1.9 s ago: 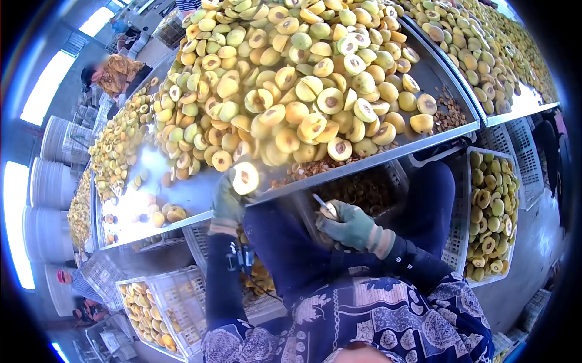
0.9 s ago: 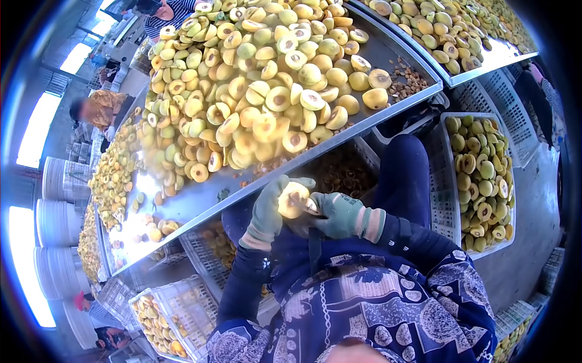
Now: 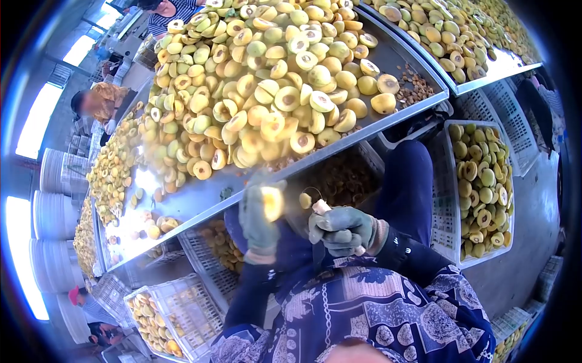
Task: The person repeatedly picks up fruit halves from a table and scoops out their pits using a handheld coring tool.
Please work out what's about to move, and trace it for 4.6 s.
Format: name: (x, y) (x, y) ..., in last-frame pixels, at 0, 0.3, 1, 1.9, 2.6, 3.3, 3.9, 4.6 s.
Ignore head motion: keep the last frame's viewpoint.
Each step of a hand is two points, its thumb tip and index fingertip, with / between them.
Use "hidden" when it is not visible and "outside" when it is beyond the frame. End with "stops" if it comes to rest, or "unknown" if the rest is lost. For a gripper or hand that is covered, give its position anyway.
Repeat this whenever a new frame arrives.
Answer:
metal loop coring tool: (320, 206) (319, 196) (292, 186) (306, 208) (315, 212) (313, 193) (306, 186) (307, 216)
yellow peach half: hidden hidden (269, 170) (295, 196) (309, 194) hidden hidden hidden
yellow peach half: hidden hidden hidden hidden hidden (246, 148) (291, 182) (298, 210)
left hand: (258, 192)/(259, 176) (208, 193)/(202, 190) (264, 172)/(268, 159) (274, 180)/(294, 176) (296, 179)/(307, 176) (251, 152)/(236, 138) (273, 168)/(289, 158) (295, 198)/(297, 189)
right hand: (322, 221)/(314, 240) (313, 211)/(313, 219) (286, 203)/(287, 190) (306, 224)/(302, 201) (319, 226)/(316, 245) (306, 207)/(311, 211) (297, 201)/(296, 188) (305, 233)/(306, 221)

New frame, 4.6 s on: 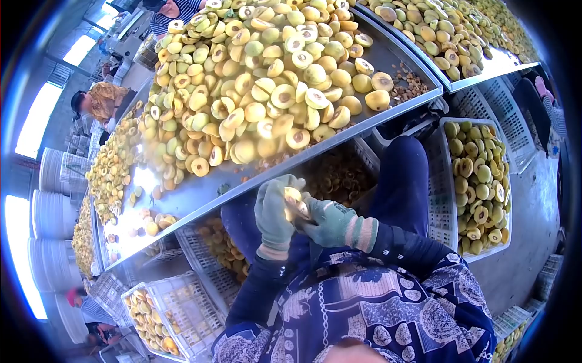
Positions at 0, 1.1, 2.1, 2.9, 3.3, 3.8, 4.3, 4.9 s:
metal loop coring tool: (301, 208) (297, 213) (300, 184) (296, 202) (300, 207) (306, 205) (307, 200) (310, 184)
yellow peach half: (245, 151) (245, 151) (240, 162) (282, 193) (284, 191) (291, 189) (294, 186) hidden
left hand: (289, 189)/(291, 181) (264, 186)/(267, 177) (233, 152)/(235, 147) (260, 180)/(288, 169) (271, 185)/(281, 168) (290, 189)/(294, 169) (289, 183)/(295, 164) (232, 181)/(220, 173)
right hand: (299, 225)/(300, 214) (304, 225)/(301, 242) (291, 197)/(295, 202) (295, 219)/(295, 206) (295, 227)/(297, 233) (300, 219)/(304, 234) (313, 211)/(308, 228) (303, 198)/(306, 204)

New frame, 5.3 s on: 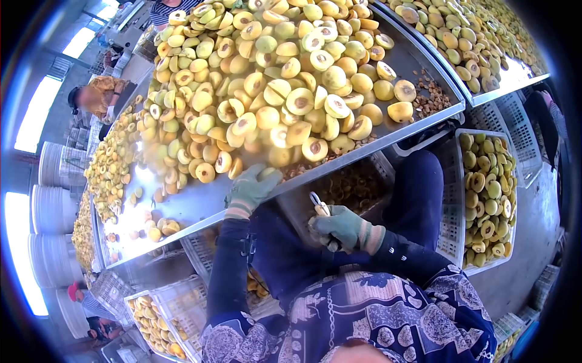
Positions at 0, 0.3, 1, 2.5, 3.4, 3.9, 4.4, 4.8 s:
metal loop coring tool: (321, 209) (321, 213) (324, 213) (321, 223) (325, 234) (323, 212) (304, 195) (319, 199)
greenish peach half: (268, 175) (256, 177) (308, 205) (316, 214) (315, 211) (215, 244) hidden hidden
orange-yellow peach half: (236, 168) (236, 168) (236, 168) (236, 168) (236, 168) (236, 168) (248, 176) (301, 205)
left hand: (277, 175)/(261, 168) (247, 167)/(254, 166) (296, 202)/(308, 182) (305, 200)/(317, 190) (305, 207)/(311, 196) (214, 205)/(209, 198) (251, 185)/(242, 171) (286, 199)/(291, 180)
right hand: (313, 223)/(317, 228) (311, 227)/(315, 229) (315, 232)/(312, 214) (319, 239)/(314, 225) (325, 249)/(325, 266) (316, 225)/(317, 232) (293, 205)/(298, 216) (303, 213)/(303, 211)

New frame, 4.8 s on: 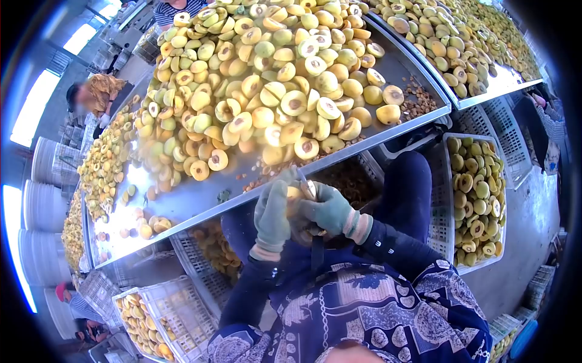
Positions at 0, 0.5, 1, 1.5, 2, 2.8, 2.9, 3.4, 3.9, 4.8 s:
metal loop coring tool: (310, 190) (314, 215) (302, 216) (317, 217) (326, 208) (312, 187) (316, 178) (336, 198) (321, 214) (311, 213)
orange-yellow peach half: (293, 196) (305, 204) (294, 205) (305, 203) hidden hidden hidden hidden hidden hidden
yellow peach half: (218, 160) (218, 160) (218, 160) (218, 160) (218, 160) (240, 167) (269, 175) (311, 201) (312, 208) (264, 213)
left hand: (279, 188)/(284, 172) (283, 189)/(299, 178) (276, 194)/(289, 183) (291, 191)/(301, 178) (209, 207)/(208, 201) (245, 173)/(239, 161) (268, 183)/(265, 169) (296, 189)/(304, 172) (297, 198)/(302, 177) (256, 200)/(247, 189)
right hand: (295, 203)/(295, 202) (312, 228)/(312, 210) (297, 232)/(296, 224) (315, 235)/(320, 247) (316, 223)/(321, 230) (302, 191)/(301, 205) (303, 180)/(298, 197) (323, 215)/(322, 206) (315, 231)/(315, 221) (311, 228)/(310, 241)

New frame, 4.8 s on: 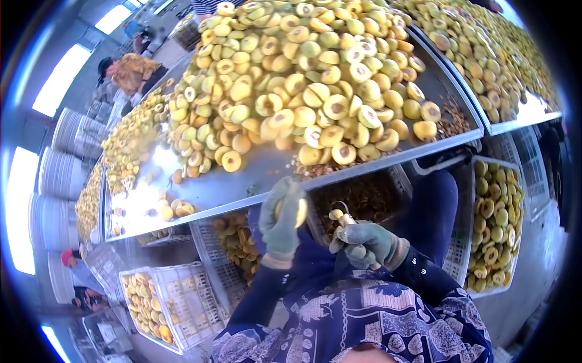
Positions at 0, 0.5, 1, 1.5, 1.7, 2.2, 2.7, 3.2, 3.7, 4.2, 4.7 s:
metal loop coring tool: (346, 219) (354, 215) (329, 197) (320, 205) (318, 205) (304, 192) (328, 205) (348, 219) (350, 230) (348, 233) (344, 229)
yellow peach half: (232, 162) (232, 162) (232, 162) (232, 162) (232, 162) (249, 168) (313, 197) (336, 210) (339, 218) (337, 216) (333, 212)
left hand: (292, 198)/(285, 186) (177, 216)/(178, 213) (184, 146)/(177, 140) (219, 144)/(209, 135) (237, 153)/(233, 145) (222, 150)/(254, 142) (292, 175)/(317, 169) (332, 180)/(348, 187) (336, 198)/(344, 189) (329, 198)/(341, 186) (326, 195)/(339, 187)
right hand: (344, 233)/(341, 246) (347, 224)/(344, 238) (321, 207)/(318, 215) (312, 214)/(313, 222) (309, 217)/(312, 224) (291, 203)/(295, 208) (320, 222)/(320, 200) (342, 235)/(343, 222) (340, 246)/(336, 247) (349, 251)/(342, 266) (344, 247)/(337, 263)

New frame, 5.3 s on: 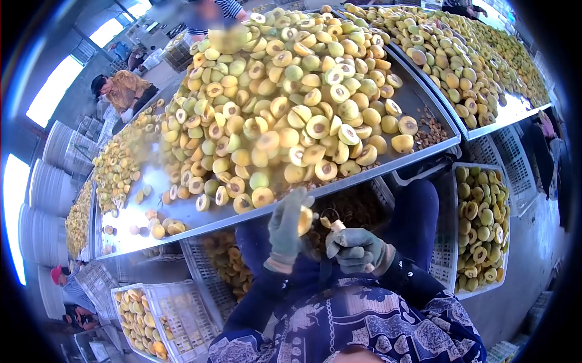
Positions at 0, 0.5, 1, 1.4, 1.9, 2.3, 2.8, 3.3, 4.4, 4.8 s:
metal loop coring tool: (336, 225) (334, 227) (327, 223) (329, 218) (325, 227) (321, 231) (355, 224) (341, 216) (361, 203) (349, 215)
yellow peach half: (262, 197) (262, 197) (274, 198) (310, 209) (318, 213) (314, 213) (316, 218) hidden hidden hidden
yellow peach half: (243, 203) (243, 203) (243, 203) (243, 203) (243, 203) (243, 203) (243, 203) (231, 192) (291, 203) (329, 210)
left hand: (294, 204)/(298, 192) (255, 197)/(245, 193) (274, 194)/(272, 190) (289, 195)/(308, 185) (300, 195)/(312, 187) (298, 194)/(305, 185) (297, 200)/(310, 193) (229, 193)/(217, 190) (340, 215)/(342, 198) (304, 193)/(325, 181)
right hand: (343, 238)/(332, 253) (326, 239)/(326, 246) (315, 238)/(317, 240) (319, 235)/(317, 225) (316, 235)/(316, 224) (313, 244)/(313, 252) (358, 239)/(349, 250) (330, 228)/(331, 231) (345, 203)/(336, 205) (338, 224)/(338, 218)

